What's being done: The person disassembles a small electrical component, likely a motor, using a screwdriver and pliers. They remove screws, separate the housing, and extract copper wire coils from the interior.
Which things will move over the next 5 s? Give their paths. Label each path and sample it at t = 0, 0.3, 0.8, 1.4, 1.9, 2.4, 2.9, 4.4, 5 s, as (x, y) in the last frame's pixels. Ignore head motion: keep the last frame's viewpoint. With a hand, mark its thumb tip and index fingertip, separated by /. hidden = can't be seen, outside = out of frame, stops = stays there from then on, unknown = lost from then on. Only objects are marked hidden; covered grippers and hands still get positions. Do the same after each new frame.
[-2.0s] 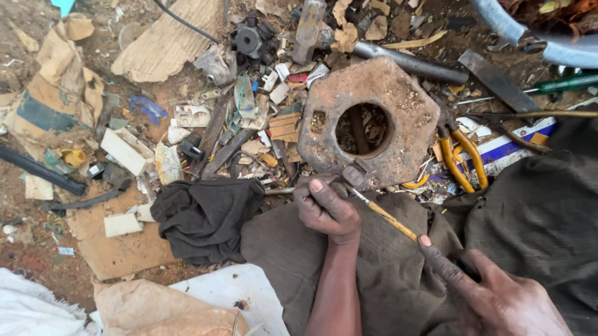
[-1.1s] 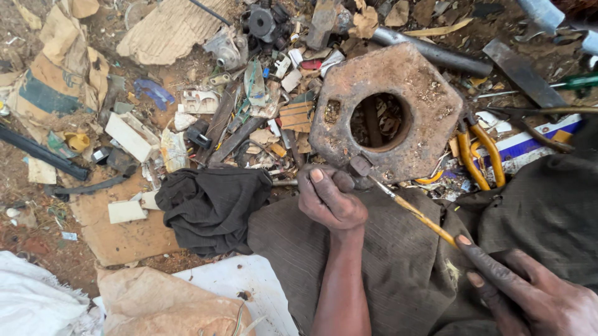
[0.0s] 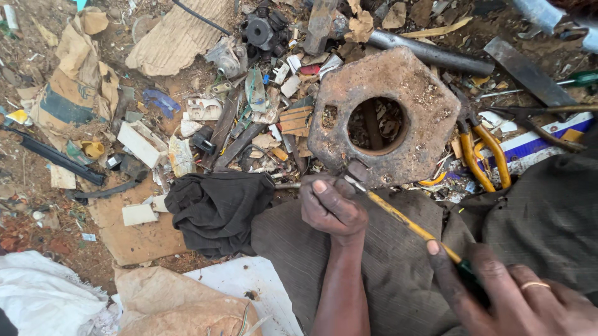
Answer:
dark metal motor stator: (346, 181) (336, 180) (384, 214) (536, 230) (523, 226) (536, 222) (515, 222) (499, 177) (488, 178)
screwdriver with yellow shaft and green handle: (426, 235) (416, 207) (412, 130) (578, 127) (586, 123) (593, 114) (553, 110) (525, 125) (504, 137)
left hand: (313, 180)/(331, 183) (310, 177)/(313, 174) (342, 206)/(351, 204) (486, 244)/(500, 238) (486, 235)/(488, 219) (545, 242)/(491, 221) (503, 237)/(500, 224) (553, 228)/(495, 179) (551, 227)/(482, 179)
right hand: (481, 273)/(439, 247) (455, 256)/(440, 214) (413, 223)/(408, 178) (558, 220)/(583, 194) (548, 212)/(582, 191) (544, 206)/(577, 192) (515, 185)/(540, 178) (511, 151)/(469, 145) (495, 159)/(466, 163)

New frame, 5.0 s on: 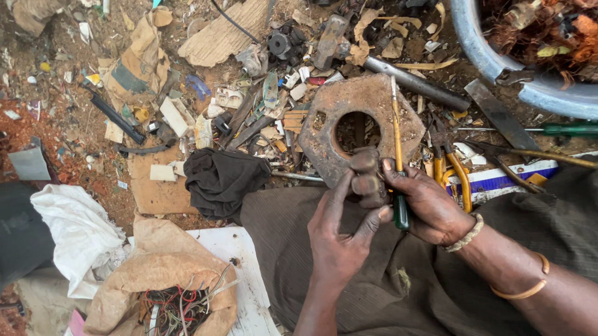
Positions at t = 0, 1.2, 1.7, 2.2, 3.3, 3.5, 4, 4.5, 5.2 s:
dark metal motor stator: (369, 177) (362, 168) (369, 184) (350, 178) (338, 172) (339, 171) (335, 168) (327, 168) (287, 174)
screwdriver with yellow shaft and green handle: (398, 154) (404, 148) (395, 156) (376, 162) (366, 148) (368, 146) (367, 144) (371, 149) (352, 229)
left hand: (386, 213)/(349, 172) (342, 192)/(324, 162) (372, 200)/(352, 151) (326, 176)/(336, 156) (307, 160)/(327, 153) (306, 159)/(329, 153) (303, 162)/(327, 150) (297, 153)/(313, 154) (252, 166)/(270, 164)
right hand: (387, 169)/(371, 169) (388, 164)/(377, 166) (388, 169)/(380, 182) (373, 170)/(373, 190) (356, 192)/(367, 156) (355, 195)/(368, 158) (356, 190)/(369, 155) (368, 183)/(378, 157) (371, 266)/(362, 241)

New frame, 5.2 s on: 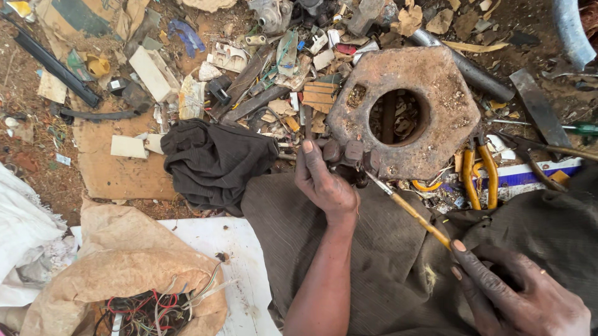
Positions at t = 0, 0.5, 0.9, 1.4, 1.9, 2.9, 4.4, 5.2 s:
dark metal motor stator: (351, 160) (341, 160) (339, 161) (337, 162) (354, 183) (362, 198) (356, 186) (158, 236)
screwdriver with yellow shaft and green handle: (434, 231) (419, 234) (418, 231) (426, 240) (485, 234) (486, 229) (466, 141) (220, 148)
crumpled black cloth: (219, 163) (219, 163) (219, 163) (219, 163) (219, 163) (219, 163) (219, 163) (203, 159)
left hand: (304, 146)/(326, 145) (299, 141)/(321, 144) (298, 149)/(320, 152) (301, 145)/(315, 150) (332, 146)/(347, 157) (348, 156)/(362, 172) (335, 143)/(346, 158) (145, 226)/(155, 219)
right hand: (461, 276)/(457, 247) (448, 277)/(447, 248) (453, 284)/(446, 249) (449, 286)/(452, 255) (504, 270)/(505, 240) (513, 263)/(507, 227) (490, 182)/(494, 161) (144, 177)/(120, 160)

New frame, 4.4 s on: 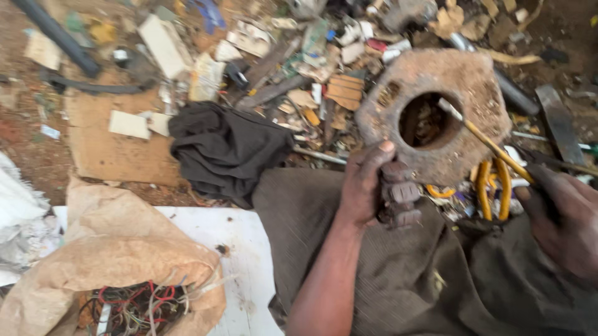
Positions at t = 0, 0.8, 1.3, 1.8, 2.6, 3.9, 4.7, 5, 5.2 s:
dark metal motor stator: (399, 194) (185, 231) (231, 229) (333, 241) (442, 225) (456, 216) (467, 206) (461, 195) (459, 196)
screwdriver with yellow shaft and green handle: (503, 156) (285, 144) (315, 158) (430, 176) (538, 262) (589, 220) (597, 175) outside outside
crumpled black cloth: (227, 151) (206, 151) (246, 151) stops
left hand: (382, 148)/(390, 164) (171, 219)/(183, 212) (208, 194)/(235, 205) (319, 207)/(337, 217) (454, 185)/(443, 199) (471, 208)/(457, 165) (478, 230)/(463, 180) (466, 219)/(441, 165) (460, 215)/(438, 165)
right hand: (521, 199)/(527, 179) (168, 165)/(143, 144) (338, 144)/(349, 116) (478, 201)/(482, 181) (571, 296)/(575, 262) (458, 245)/(502, 245) (491, 223)/(511, 209) (475, 224)/(520, 214) (474, 226)/(524, 220)

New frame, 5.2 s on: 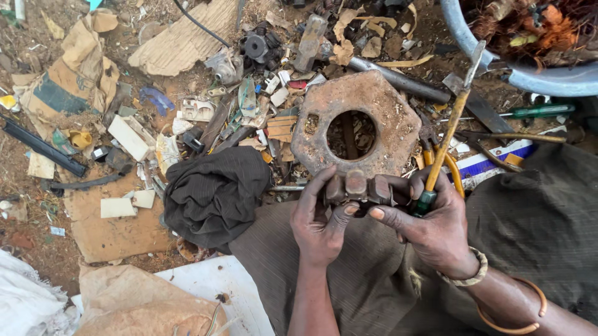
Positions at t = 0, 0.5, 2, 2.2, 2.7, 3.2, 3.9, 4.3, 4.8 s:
dark metal motor stator: (356, 189) (354, 206) (302, 194) (297, 194) (291, 190) (285, 190) (280, 197) (281, 201) (271, 198)
screwdriver with yellow shaft and green handle: (443, 149) (435, 161) (402, 239) (391, 254) (381, 243) (364, 240) (355, 243) (367, 255) (351, 245)
left hand: (355, 206)/(330, 169) (325, 225)/(333, 179) (263, 181)/(284, 174) (255, 183)/(279, 173) (260, 186)/(276, 187) (264, 189)/(271, 193) (259, 197)/(263, 208) (257, 201)/(262, 211) (249, 198)/(252, 205)
right hand: (379, 211)/(416, 194) (365, 222)/(404, 204) (414, 277)/(421, 240) (411, 297)/(410, 261) (401, 285)/(402, 252) (389, 280)/(384, 245) (403, 300)/(371, 257) (390, 282)/(380, 262) (374, 286)/(366, 249)

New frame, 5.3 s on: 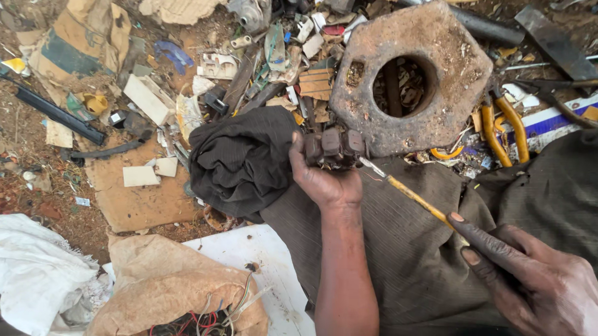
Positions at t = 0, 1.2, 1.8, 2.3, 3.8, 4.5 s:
dark metal motor stator: (334, 148) (367, 165) (365, 167) (351, 179) (354, 113) (349, 102)
screwdriver with yellow shaft and green handle: (437, 215) (452, 116) (444, 128) (455, 210) (481, 186) (481, 186)
left hand: (292, 132)/(310, 153) (334, 135)/(352, 139) (326, 131)/(356, 138) (306, 140)/(344, 155) (340, 101)/(333, 105) (339, 83)/(326, 88)
right hand: (469, 261)/(470, 232) (400, 186)/(432, 159) (383, 206)/(422, 175) (474, 236)/(473, 199) (535, 149)/(549, 135) (538, 12)/outside

